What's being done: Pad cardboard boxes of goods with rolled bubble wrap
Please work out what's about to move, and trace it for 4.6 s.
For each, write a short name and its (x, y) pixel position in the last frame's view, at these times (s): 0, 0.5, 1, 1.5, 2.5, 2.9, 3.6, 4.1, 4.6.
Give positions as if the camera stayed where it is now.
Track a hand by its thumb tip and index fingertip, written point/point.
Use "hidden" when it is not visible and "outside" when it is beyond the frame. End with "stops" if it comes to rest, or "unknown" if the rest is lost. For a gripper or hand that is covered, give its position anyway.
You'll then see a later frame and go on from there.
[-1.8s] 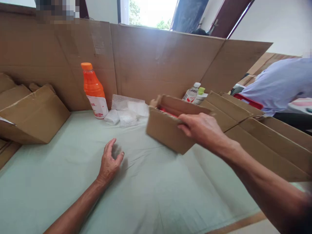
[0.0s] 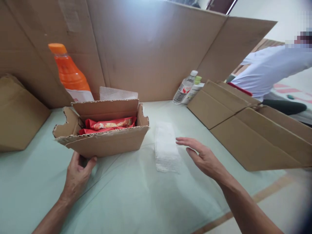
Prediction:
open cardboard box with red snack packets: (104, 130) (113, 116) (115, 115) stops
bubble wrap sheet: (166, 148) (166, 148) (156, 157) (135, 164) (130, 174) (125, 152) (110, 73) (120, 141) (118, 182)
left hand: (96, 155)/(89, 151) (101, 137)/(94, 130) (94, 185)/(96, 173) (111, 185)/(118, 174) (102, 179)/(95, 158) (83, 171)/(95, 166) (75, 82)/(82, 80) (67, 155)/(76, 150) (86, 125)/(90, 123)
right hand: (182, 148)/(172, 143) (148, 132)/(143, 122) (147, 172)/(144, 166) (125, 181)/(117, 174) (155, 165)/(155, 146) (158, 151)/(149, 149) (137, 71)/(133, 71) (152, 127)/(147, 126) (138, 117)/(133, 117)

